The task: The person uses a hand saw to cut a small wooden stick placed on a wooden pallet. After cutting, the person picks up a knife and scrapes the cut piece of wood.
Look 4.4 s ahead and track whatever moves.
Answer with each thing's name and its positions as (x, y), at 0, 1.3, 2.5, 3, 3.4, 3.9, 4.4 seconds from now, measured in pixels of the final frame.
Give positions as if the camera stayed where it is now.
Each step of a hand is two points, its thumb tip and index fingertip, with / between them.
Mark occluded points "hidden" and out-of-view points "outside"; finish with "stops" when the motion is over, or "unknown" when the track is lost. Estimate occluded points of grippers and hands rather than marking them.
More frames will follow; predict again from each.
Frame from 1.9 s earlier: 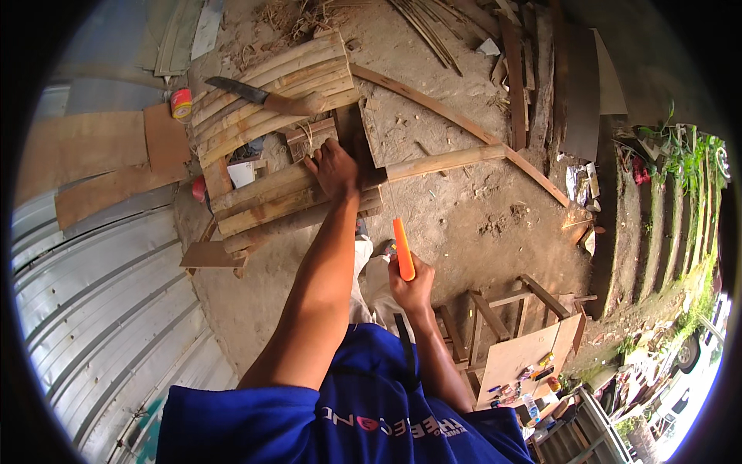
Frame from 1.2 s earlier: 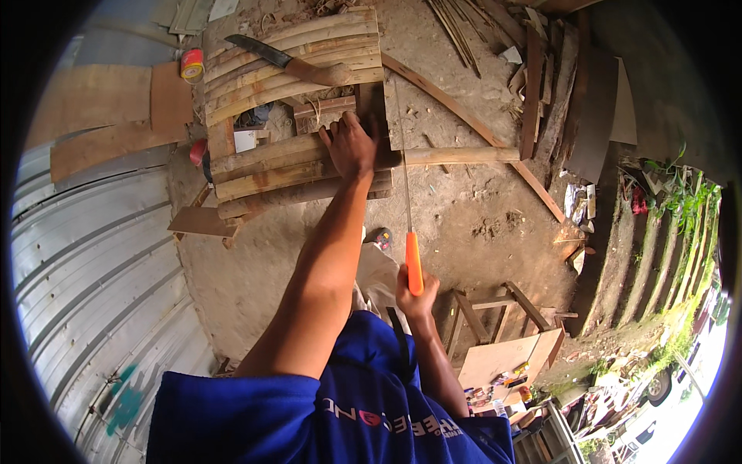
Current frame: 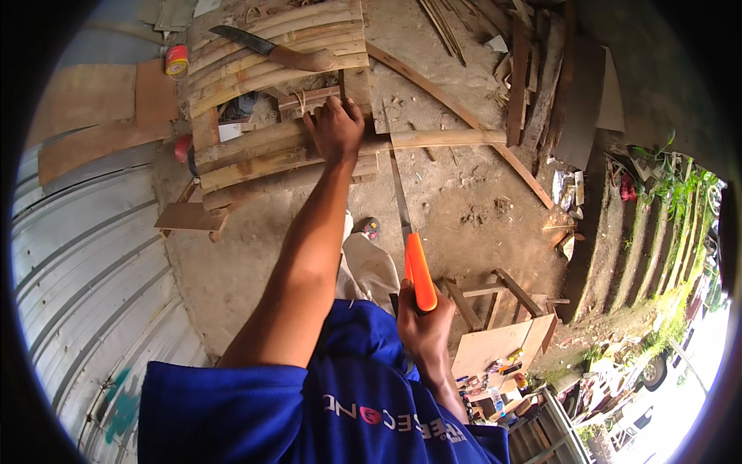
hand saw with orange handle: (405, 218) (399, 151) (393, 186) (408, 232) (387, 172) (390, 184) (398, 203)
right hand: (408, 293)/(410, 297) (403, 219)/(404, 234) (386, 230)/(386, 234) (405, 286)/(409, 288) (379, 209)/(380, 214) (380, 261)/(381, 261) (395, 268)/(396, 279)

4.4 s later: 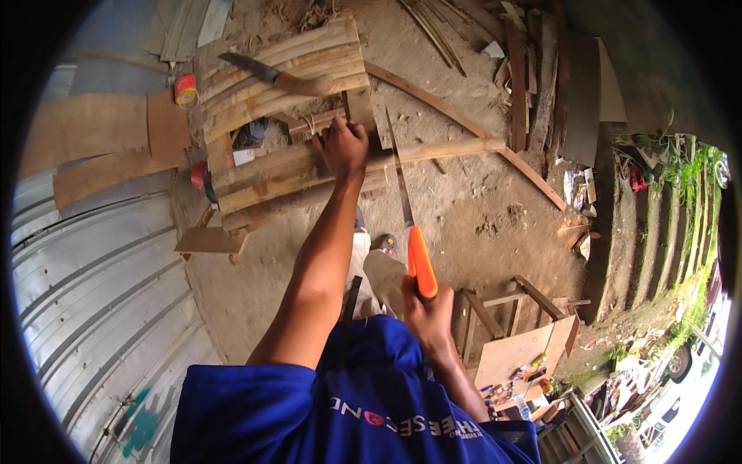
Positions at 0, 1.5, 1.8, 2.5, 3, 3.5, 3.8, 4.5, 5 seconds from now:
hand saw with orange handle: (408, 215) (431, 183) (448, 170) (435, 91) (429, 42) (456, 49) (448, 55) (302, 34) (294, 39)
split bamboo strip: (365, 160) (309, 181) (299, 181) (347, 172) (361, 151) (197, 169) (269, 183) (232, 219) (168, 197)
left hand: (353, 125)/(344, 125) (352, 124)/(346, 131) (382, 157)/(376, 138) (391, 142)/(388, 138) (379, 110)/(383, 107) (123, 133)/(130, 121) (175, 171)/(178, 157) (170, 226)/(173, 214) (121, 205)/(125, 177)
right hand: (409, 278)/(411, 288) (431, 253)/(433, 265) (425, 217)/(425, 228) (405, 159)/(417, 149) (400, 129)/(406, 111) (415, 109)/(427, 99) (424, 109)/(435, 103) (345, 101)/(349, 70) (342, 88)/(352, 69)

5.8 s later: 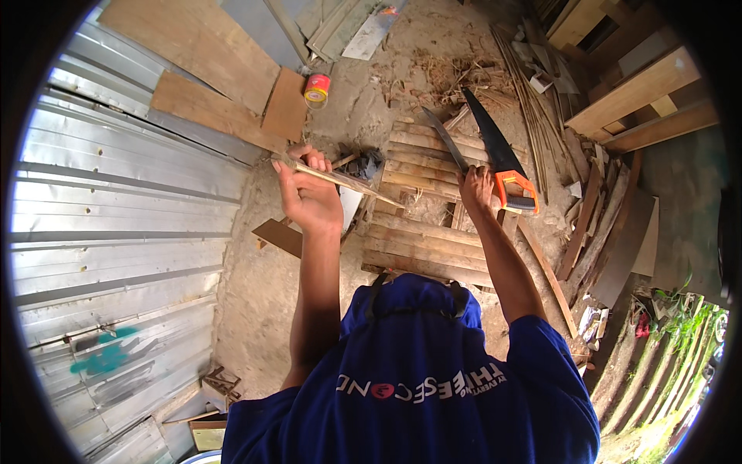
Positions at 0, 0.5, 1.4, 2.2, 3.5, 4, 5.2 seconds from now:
machete with wooden handle: (453, 151) (424, 151) (297, 238) (324, 222) (300, 241) (307, 236) (410, 211)
split bamboo strip: (339, 180) (330, 186) (340, 228) stops
left hand: (273, 168)/(303, 150) (284, 180)/(288, 169) (293, 255)/(291, 240) (297, 250)/(295, 233) (294, 258)/(295, 240) (297, 260)/(299, 244) (289, 258)/(293, 238)
right hand: (458, 174)/(472, 171) (433, 187)/(443, 181) (365, 285)/(360, 267) (369, 269)/(369, 250) (366, 262)/(370, 241) (376, 252)/(385, 236) (418, 234)/(427, 230)

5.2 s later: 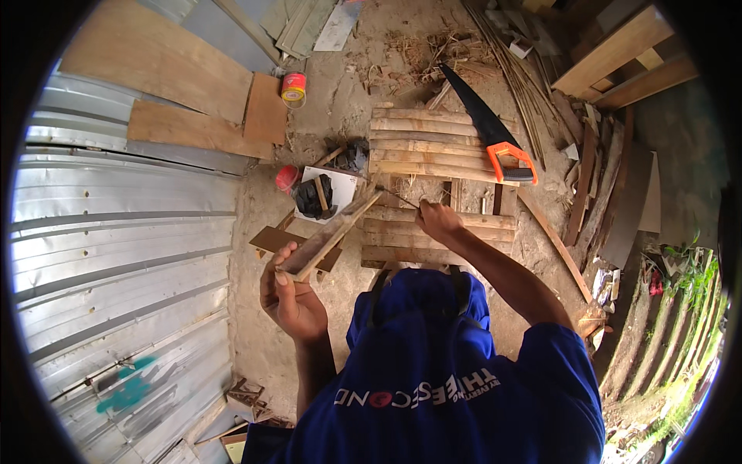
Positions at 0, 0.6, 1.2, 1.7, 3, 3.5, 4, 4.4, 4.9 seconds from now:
machete with wooden handle: (402, 200) (307, 241) (322, 248) (380, 205) (334, 136) (452, 162) (416, 177) (394, 189) (379, 181)
split bamboo strip: (330, 233) (328, 237) (336, 239) (325, 240) (319, 196) (312, 180) (331, 202) (327, 206) (354, 222)
left hand: (278, 275)/(278, 253) (279, 280)/(279, 261) (295, 287)/(296, 266) (277, 278)/(278, 258) (314, 188)/(325, 166) (288, 168)/(313, 152) (274, 244)/(312, 189) (269, 229)/(303, 200) (300, 238)/(322, 223)
right hand: (415, 221)/(423, 217) (372, 267)/(374, 253) (387, 255)/(380, 238) (419, 228)/(422, 220) (359, 208)/(364, 184) (451, 222)/(454, 213) (433, 231)/(435, 220) (424, 239)/(423, 226) (415, 243)/(412, 223)

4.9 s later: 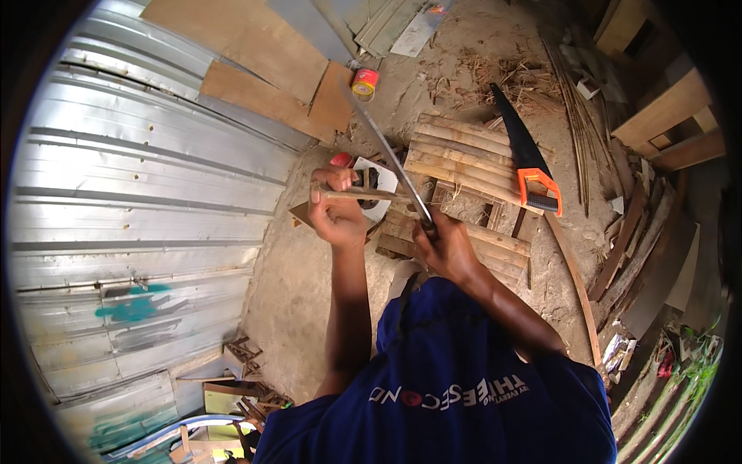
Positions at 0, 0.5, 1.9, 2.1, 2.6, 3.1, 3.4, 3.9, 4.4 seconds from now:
machete with wooden handle: (399, 172) (373, 204) (394, 210) (382, 227) (398, 213) (419, 219) (427, 212) (431, 214) (394, 211)
split bamboo strip: (359, 194) (368, 196) (361, 208) (361, 209) (358, 196) (363, 193) (364, 192) (366, 197) (360, 207)
left hand: (311, 193)/(334, 188) (285, 197)/(313, 216) (273, 224)/(300, 239) (273, 224)/(301, 239) (267, 204)/(294, 221) (277, 194)/(298, 213) (273, 195)/(297, 211) (280, 197)/(302, 216) (268, 217)/(289, 236)
right hand: (418, 234)/(421, 216) (400, 248)/(401, 230) (402, 241)/(405, 230) (402, 242)/(403, 232) (426, 236)/(432, 229) (430, 245)/(437, 238) (439, 246)/(449, 243) (444, 248)/(452, 244) (421, 234)/(429, 231)

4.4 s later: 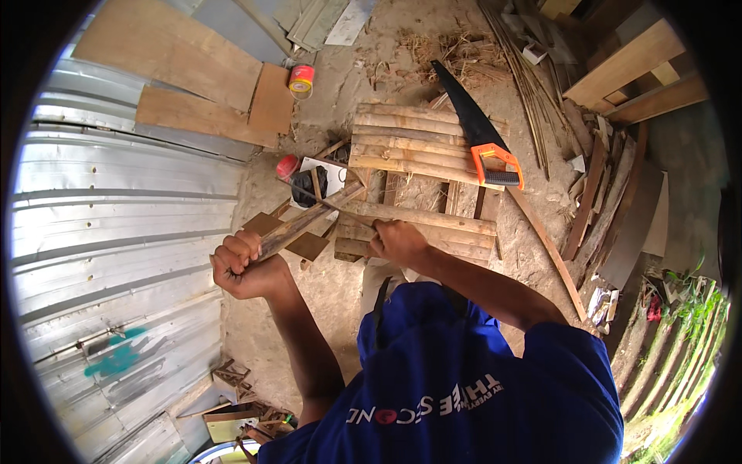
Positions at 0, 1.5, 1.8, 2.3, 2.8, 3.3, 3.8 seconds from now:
machete with wooden handle: (345, 212) (380, 213) (379, 170) (381, 101) (349, 97) (375, 112) (410, 173)
split bamboo strip: (305, 223) (298, 215) (276, 230) (302, 205) (292, 206) (302, 207) (259, 157)
left hand: (212, 255)/(237, 269) (208, 238)/(234, 251) (172, 304)/(201, 309) (197, 248)/(203, 229) (292, 202)/(308, 210) (298, 210)/(314, 198) (246, 150)/(254, 127)
right hand: (378, 232)/(386, 226) (397, 238)/(406, 232) (372, 212)/(379, 223) (338, 155)/(352, 167) (324, 170)/(333, 171) (336, 172)/(338, 167) (380, 212)/(379, 215)

